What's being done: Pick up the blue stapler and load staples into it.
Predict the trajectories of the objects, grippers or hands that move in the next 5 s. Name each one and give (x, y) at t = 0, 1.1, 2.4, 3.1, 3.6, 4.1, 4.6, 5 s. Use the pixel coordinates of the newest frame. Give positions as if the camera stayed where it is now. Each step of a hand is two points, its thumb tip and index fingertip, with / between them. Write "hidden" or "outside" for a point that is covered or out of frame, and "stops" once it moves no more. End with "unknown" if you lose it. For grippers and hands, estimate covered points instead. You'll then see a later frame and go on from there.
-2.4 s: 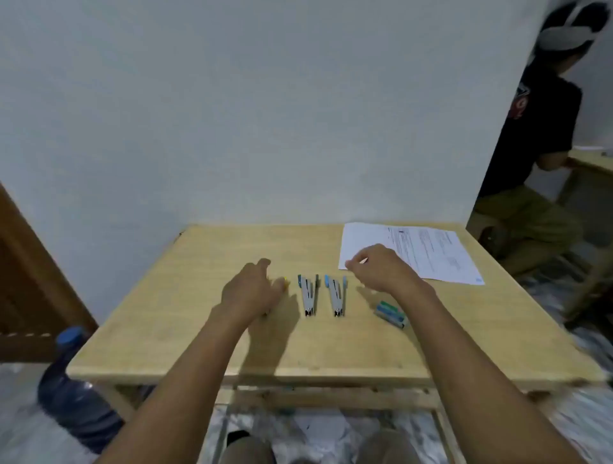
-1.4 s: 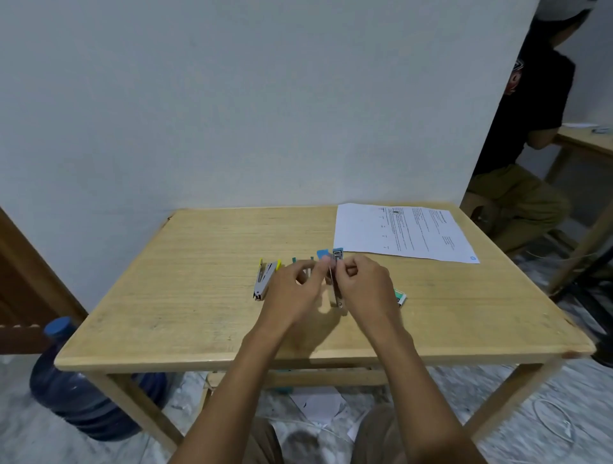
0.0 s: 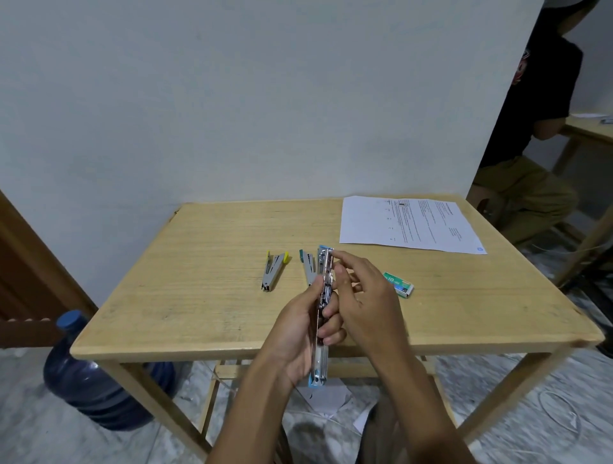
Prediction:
blue and grey stapler: (322, 314) (307, 310) (315, 312) (311, 314) (318, 281) (332, 271) (316, 268) (317, 283)
left hand: (325, 273)/(332, 305) (302, 272)/(322, 281) (315, 275)/(330, 295) (312, 273)/(329, 284) (318, 274)/(331, 289) (329, 271)/(333, 260) (312, 262)/(322, 278) (311, 282)/(307, 302)
right hand: (337, 267)/(328, 251) (321, 278)/(314, 264) (331, 261)/(315, 257) (329, 266)/(307, 282) (358, 270)/(329, 267) (348, 276)/(329, 263) (345, 275)/(333, 259) (357, 273)/(340, 259)

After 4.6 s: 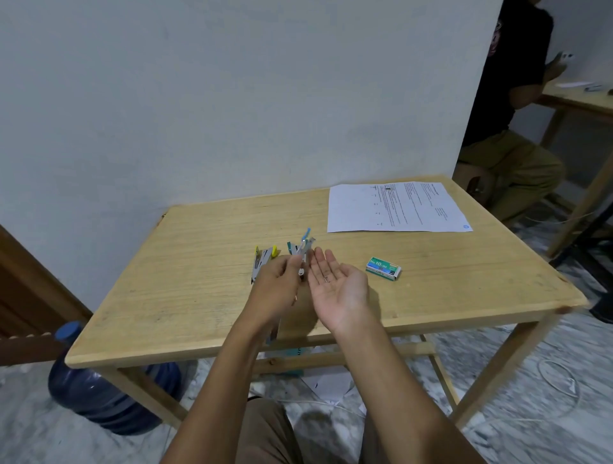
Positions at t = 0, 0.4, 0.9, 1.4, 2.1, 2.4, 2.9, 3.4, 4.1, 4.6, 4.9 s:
blue and grey stapler: (302, 258) (305, 274) (316, 275) (311, 272) (285, 291) (285, 291) (285, 291) (285, 291) (285, 291) (285, 291) (312, 270)
small green and blue staple box: (383, 268) (383, 268) (384, 267) (385, 267) (385, 279) (383, 278) (387, 280) (381, 278) (377, 280) (389, 280) (402, 278)
strip of metal staples: hidden hidden hidden hidden hidden hidden hidden hidden hidden (386, 256) (363, 265)
left hand: (297, 253)/(308, 268) (299, 273)/(297, 293) (308, 269)/(310, 274) (304, 263)/(300, 270) (380, 279)/(371, 264) (382, 280)/(372, 265) (374, 282)/(370, 271) (376, 283)/(370, 270) (373, 282)/(368, 272) (369, 278)/(361, 252) (309, 268)/(293, 260)
right hand: (331, 264)/(319, 248) (344, 260)/(327, 248) (349, 251)/(329, 240) (380, 270)/(386, 258) (391, 286)/(396, 277) (392, 282)/(395, 275) (395, 285)/(393, 268) (369, 280)/(369, 278) (371, 272)/(375, 279) (391, 251)/(386, 264) (366, 270)/(366, 269)

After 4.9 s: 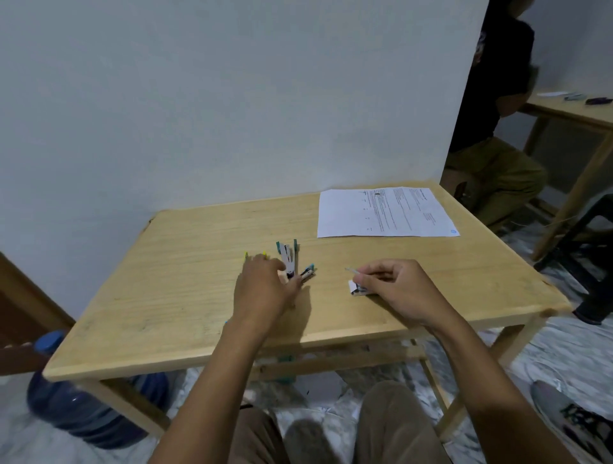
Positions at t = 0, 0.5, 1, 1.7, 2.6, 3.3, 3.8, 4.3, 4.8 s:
blue and grey stapler: (301, 276) (287, 273) (278, 299) (288, 303) (286, 306) (285, 307) stops
strip of metal staples: (351, 270) (340, 265) (300, 266) (303, 275) (297, 278) hidden hidden hidden hidden
left hand: (298, 273)/(282, 265) (284, 277)/(279, 291) (290, 272)/(308, 276) (299, 283)/(314, 282) (295, 287)/(304, 290) (296, 286)/(310, 288) (294, 285)/(313, 284) (294, 284)/(307, 288) (293, 283)/(307, 287)
right hand: (355, 275)/(355, 274) (345, 267)/(342, 264) (306, 263)/(298, 258) (306, 266)/(298, 263) (302, 269)/(297, 260) (306, 279)/(302, 267) (297, 289)/(297, 277) (302, 275)/(301, 268) (299, 281)/(299, 276)

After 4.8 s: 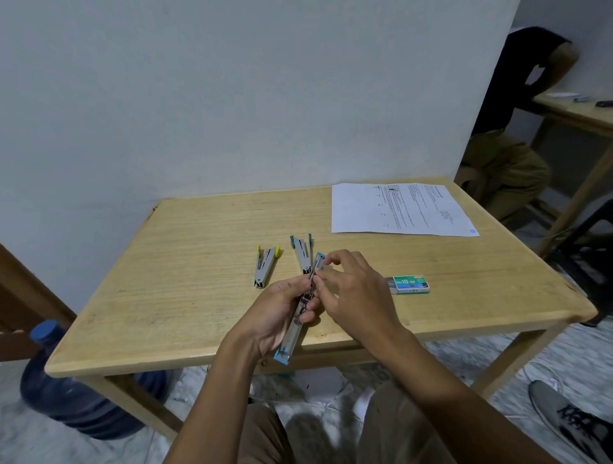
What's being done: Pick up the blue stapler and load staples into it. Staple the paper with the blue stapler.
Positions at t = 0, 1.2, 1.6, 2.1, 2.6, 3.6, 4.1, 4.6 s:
blue and grey stapler: (302, 307) (302, 308) (300, 299) (302, 276) (312, 276) (410, 251) (463, 242) (471, 234)
left hand: (313, 281)/(328, 286) (316, 283)/(329, 288) (305, 277)/(316, 273) (299, 273)/(314, 268) (315, 278)/(328, 271) (357, 222)/(361, 228) (372, 220)/(334, 217) (355, 212)/(347, 212)
right hand: (320, 279)/(319, 274) (320, 272)/(317, 267) (296, 337)/(301, 318) (314, 291)/(311, 276) (321, 246)/(325, 240) (409, 218)/(397, 236) (449, 211)/(441, 221) (451, 218)/(449, 229)

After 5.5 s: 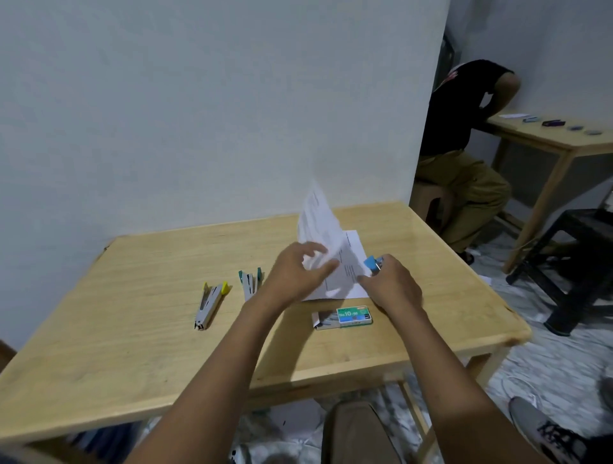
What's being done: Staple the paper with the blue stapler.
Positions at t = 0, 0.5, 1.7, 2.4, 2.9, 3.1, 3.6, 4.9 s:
blue and grey stapler: (374, 267) (394, 263) (350, 265) (318, 336) (313, 338) (312, 337) (306, 343) (379, 254)
printed white paper: (330, 251) (335, 259) (282, 238) (257, 229) (258, 236) (253, 244) (248, 249) (329, 240)
left hand: (335, 257)/(329, 251) (322, 275)/(311, 263) (295, 267)/(296, 256) (275, 275)/(276, 282) (275, 281)/(275, 284) (272, 281)/(272, 282) (267, 285)/(266, 281) (309, 244)/(297, 227)
right hand: (361, 276)/(376, 268) (372, 258)/(380, 268) (318, 258)/(316, 260) (316, 285)/(291, 300) (302, 290)/(292, 295) (299, 293)/(290, 298) (296, 292)/(280, 298) (359, 245)/(365, 239)

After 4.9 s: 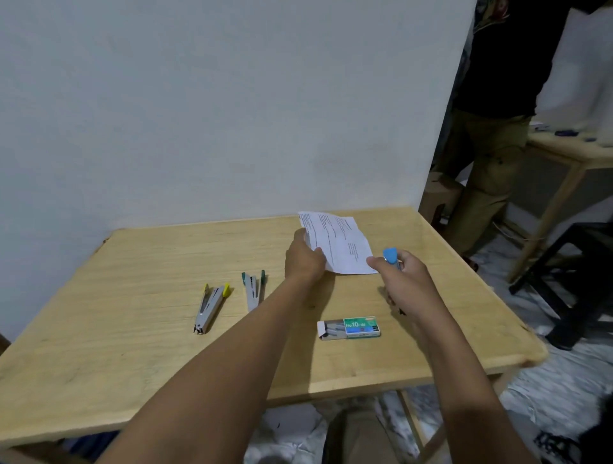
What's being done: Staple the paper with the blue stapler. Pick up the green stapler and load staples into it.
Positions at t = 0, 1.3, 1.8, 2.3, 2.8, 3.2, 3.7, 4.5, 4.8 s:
blue and grey stapler: (393, 263) (297, 255) (281, 237) (279, 236) (277, 241) stops
green and grey stapler: (254, 290) (257, 286) (258, 287) (258, 286) (261, 274) (272, 280) (279, 313) (259, 379) (256, 375)
left hand: (317, 248)/(304, 229) (262, 295)/(259, 303) (264, 295)/(260, 301) (264, 292)/(259, 291) (266, 288)/(256, 268) (270, 288)/(272, 283) (255, 324)/(263, 317) (259, 323)/(268, 356) (257, 321)/(272, 342)
right hand: (372, 252)/(378, 247) (299, 260)/(305, 263) (281, 238)/(291, 243) (279, 241)/(287, 247) (265, 265)/(264, 273) (273, 277)/(275, 271) (317, 286)/(319, 282) (269, 319)/(255, 303) (266, 321)/(253, 313)

